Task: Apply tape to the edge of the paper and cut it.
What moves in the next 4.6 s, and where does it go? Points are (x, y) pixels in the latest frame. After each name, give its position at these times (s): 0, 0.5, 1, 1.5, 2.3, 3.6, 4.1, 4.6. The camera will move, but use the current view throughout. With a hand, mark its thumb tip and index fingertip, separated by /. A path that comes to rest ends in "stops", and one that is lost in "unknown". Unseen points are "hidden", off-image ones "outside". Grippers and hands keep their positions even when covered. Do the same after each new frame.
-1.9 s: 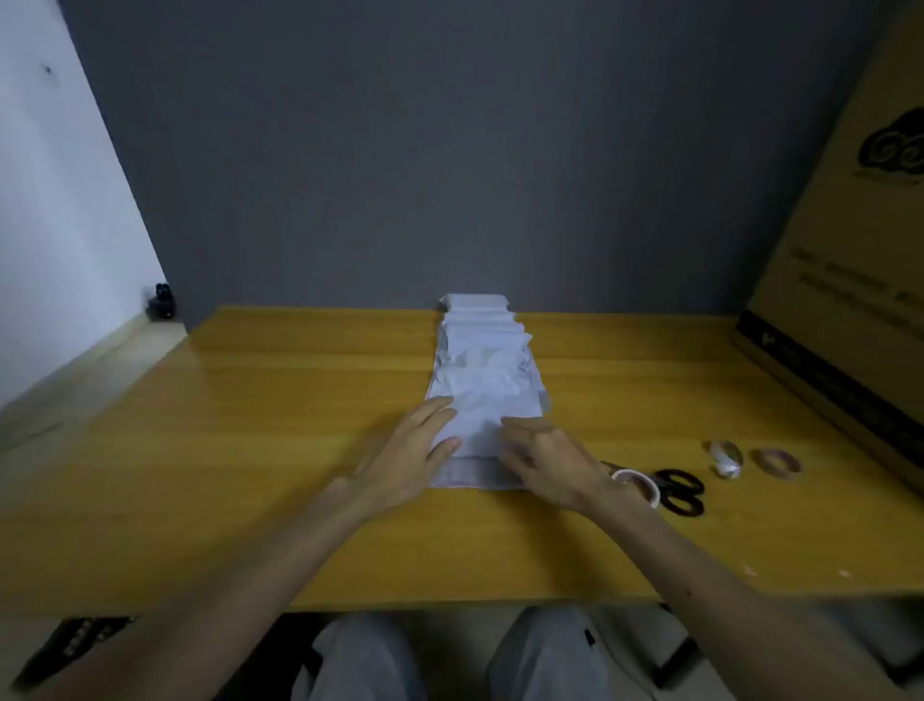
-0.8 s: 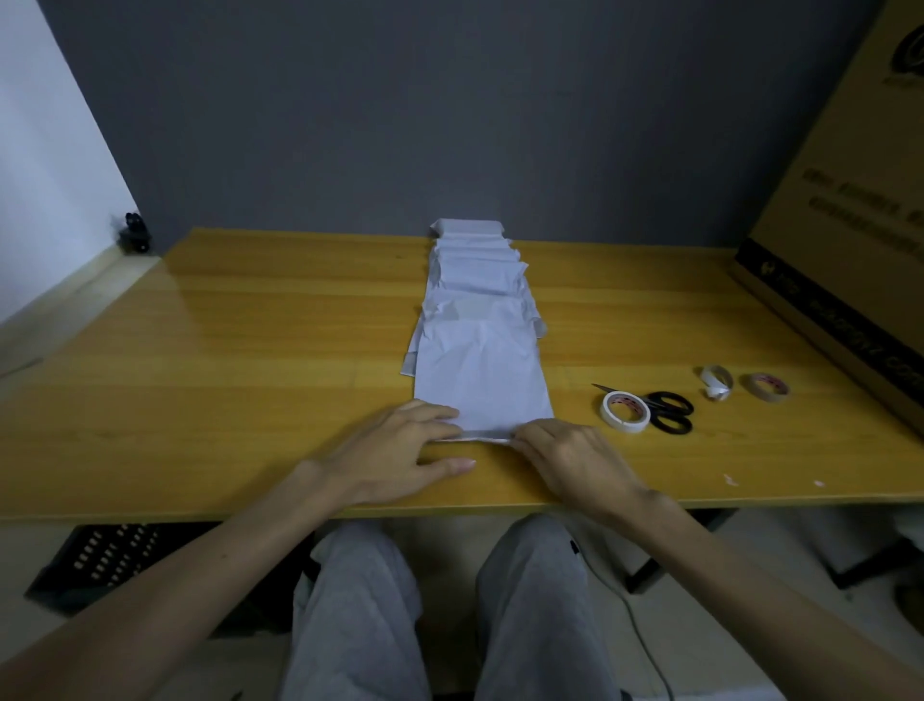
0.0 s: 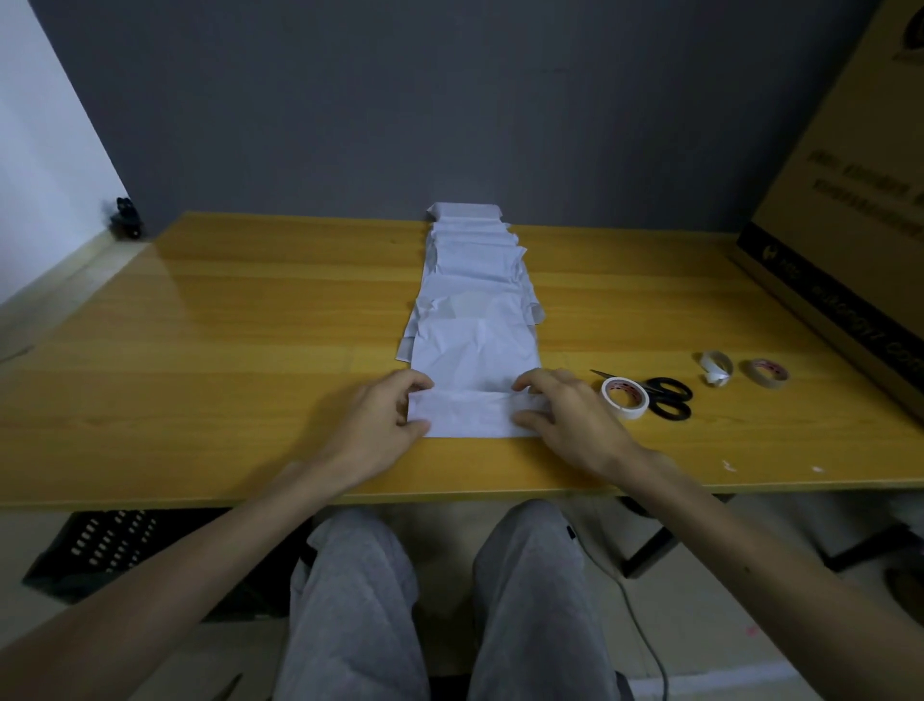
left hand: (428, 419)/(435, 387) (470, 411)/(470, 365) (467, 418)/(461, 372) (436, 418)/(432, 376) (459, 422)/(453, 375) (454, 418)/(451, 374) (457, 422)/(472, 372) (466, 426)/(476, 384)
right hand: (517, 410)/(516, 385) (496, 405)/(486, 387) (482, 413)/(478, 371) (477, 418)/(482, 370) (476, 419)/(483, 369) (498, 419)/(490, 375) (498, 419)/(490, 375) (536, 415)/(523, 367)

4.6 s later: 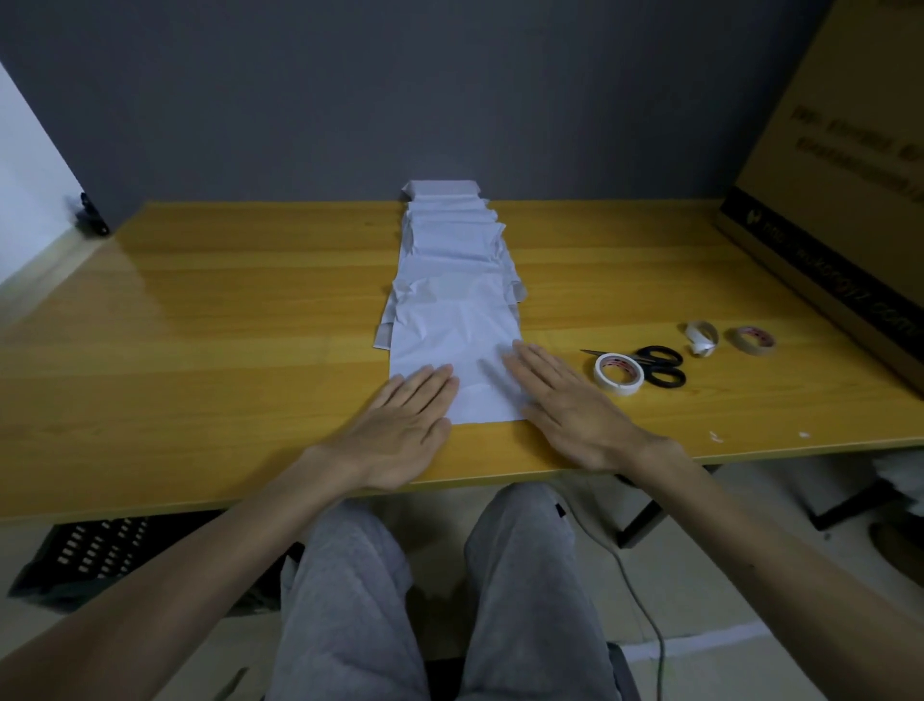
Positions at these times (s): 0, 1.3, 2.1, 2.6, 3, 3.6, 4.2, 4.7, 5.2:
white tape roll: (618, 373) (483, 364) (463, 373) (460, 370) (459, 370) (455, 372) (464, 379) stops
left hand: (448, 412)/(456, 368) (463, 371)/(466, 355) (447, 373)/(450, 358) (448, 369)/(445, 360) (444, 371)/(443, 362) (441, 373)/(435, 373) (448, 375)/(448, 365) stops
right hand: (519, 397)/(504, 348) (506, 368)/(489, 362) (474, 377)/(459, 372) (467, 370)/(454, 366) (468, 374)/(451, 364) (457, 373)/(447, 363) (473, 369)/(458, 375) (472, 381)/(469, 388) (469, 381)/(465, 384)

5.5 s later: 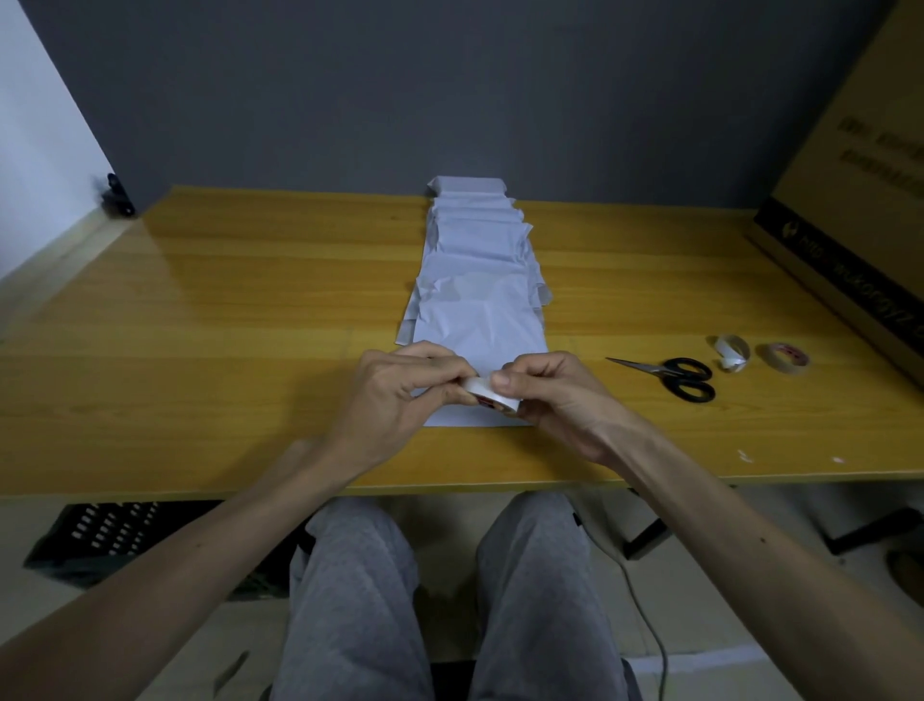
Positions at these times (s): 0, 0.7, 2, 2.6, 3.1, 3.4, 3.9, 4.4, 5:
white tape roll: (491, 393) (496, 365) (505, 364) (489, 358) (511, 361) (500, 367) (499, 355) (497, 348) (486, 346)
left hand: (471, 383)/(476, 374) (495, 358)/(461, 368) (473, 352)/(472, 371) (462, 347)/(458, 371) (447, 350)/(434, 377) (485, 371)/(467, 389) (466, 351)/(461, 372) (440, 336)/(439, 350) (451, 342)/(450, 375)
right hand: (490, 384)/(496, 399) (490, 388)/(488, 362) (493, 380)/(488, 348) (501, 356)/(490, 343) (525, 365)/(517, 342) (511, 370)/(506, 348) (513, 361)/(500, 335) (513, 356)/(500, 324) (495, 360)/(494, 318)

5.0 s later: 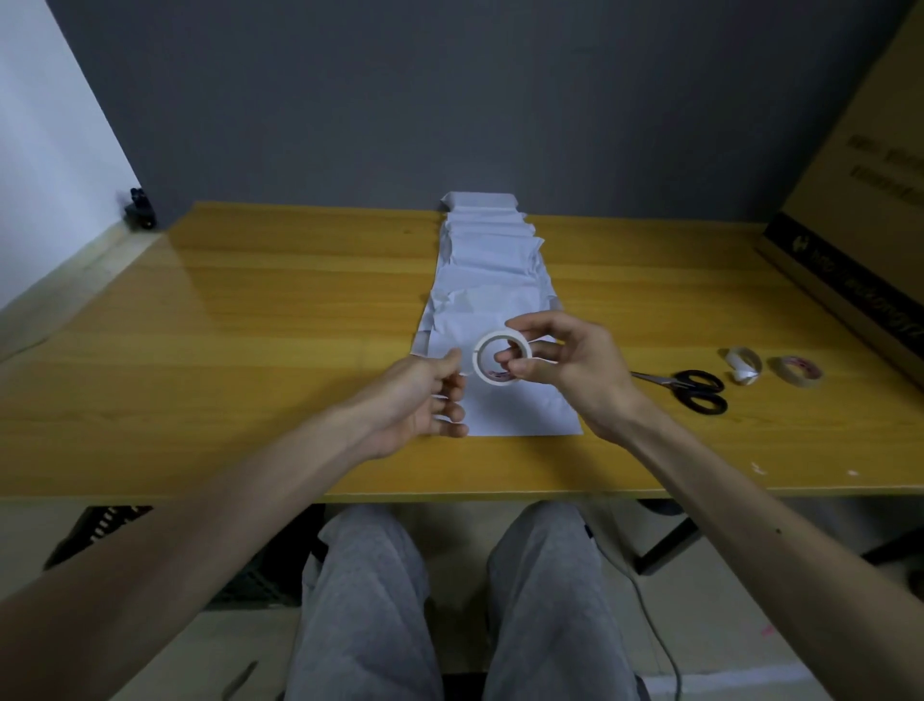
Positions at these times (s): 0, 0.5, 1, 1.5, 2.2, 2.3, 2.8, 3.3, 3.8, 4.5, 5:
white tape roll: (501, 357) (488, 359) (480, 353) (465, 371) (460, 381) (460, 381) (459, 384) (458, 383) (455, 382) (469, 381) (498, 384)
left hand: (467, 353)/(466, 385) (449, 361)/(450, 374) (442, 363)/(436, 361) (434, 380)/(431, 380) (434, 388)/(428, 394) (434, 389)/(429, 395) (434, 397)/(422, 392) (430, 403)/(433, 401) (445, 432)/(443, 388) (435, 426)/(446, 384) (436, 418)/(445, 387)
right hand: (510, 370)/(509, 330) (496, 370)/(493, 336) (490, 358)/(484, 326) (479, 374)/(468, 351) (474, 377)/(461, 362) (472, 378)/(462, 363) (470, 380)/(462, 374) (469, 378)/(458, 369) (461, 381)/(450, 365) (487, 372)/(466, 363) (517, 371)/(488, 367)

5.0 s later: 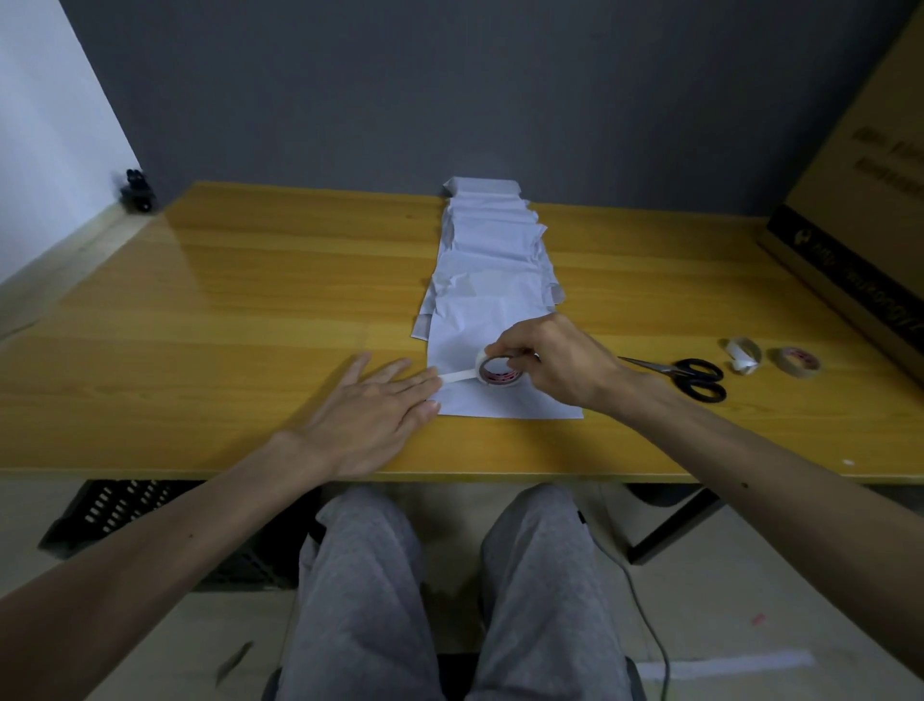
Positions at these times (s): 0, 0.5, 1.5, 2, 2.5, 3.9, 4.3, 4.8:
white tape roll: (500, 367) (511, 370) (498, 370) (492, 368) (493, 368) (538, 372) stops
left hand: (437, 399)/(446, 370) (437, 400)/(448, 371) (483, 407)/(473, 362) (479, 413)/(471, 361) (487, 417)/(475, 361) stops
right hand: (518, 355)/(489, 350) (534, 354)/(493, 353) (500, 361)/(477, 354) (500, 365)/(484, 351) (505, 365)/(497, 351) (561, 365)/(524, 358) (557, 359)/(516, 354) (546, 364)/(518, 361)

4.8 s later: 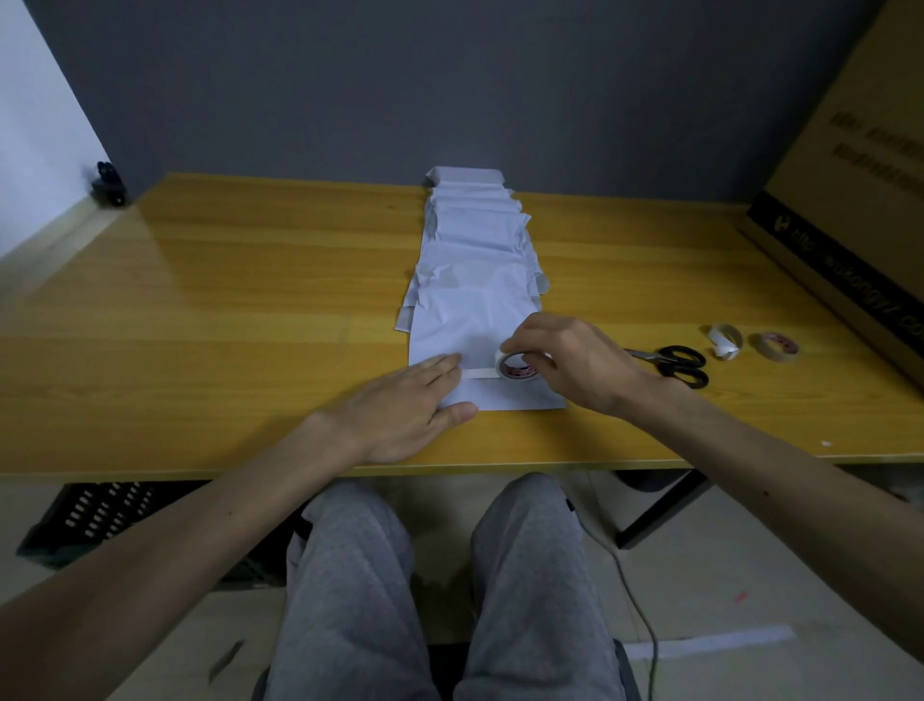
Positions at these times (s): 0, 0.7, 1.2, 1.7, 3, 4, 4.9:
white tape roll: (520, 363) (509, 360) (505, 360) (508, 359) (555, 367) (555, 366) (541, 366)
left hand: (472, 405)/(465, 357) (477, 408)/(473, 357) (497, 407)/(482, 354) (502, 405)/(490, 358) (500, 400)/(490, 362) (504, 408)/(492, 358) (522, 407)/(512, 367)
right hand: (531, 354)/(502, 351) (523, 352)/(493, 345) (517, 358)/(502, 339) (522, 353)/(504, 334) (590, 362)/(541, 350) (568, 357)/(543, 354) (556, 364)/(533, 352)

